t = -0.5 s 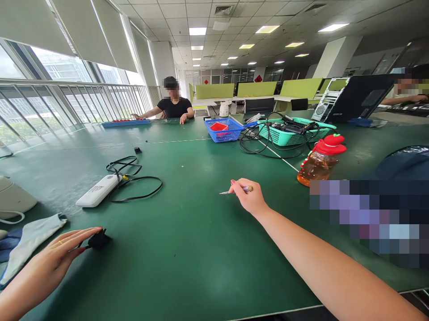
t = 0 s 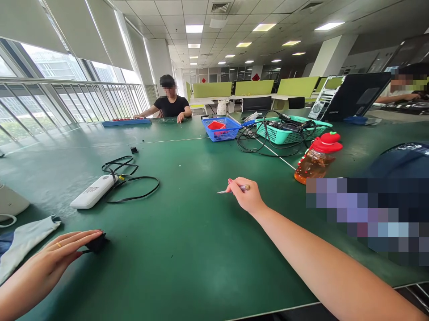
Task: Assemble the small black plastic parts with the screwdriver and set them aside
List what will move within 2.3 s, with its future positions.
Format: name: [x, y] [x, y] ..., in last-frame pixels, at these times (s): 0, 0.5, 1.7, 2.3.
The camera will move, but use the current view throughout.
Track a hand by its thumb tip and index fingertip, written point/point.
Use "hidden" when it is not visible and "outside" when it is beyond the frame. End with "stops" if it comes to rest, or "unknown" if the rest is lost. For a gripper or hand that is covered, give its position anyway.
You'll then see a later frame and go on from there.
left hand: [81, 251]/[97, 234] [87, 247]/[101, 229] [88, 249]/[100, 226] [91, 249]/[99, 225]

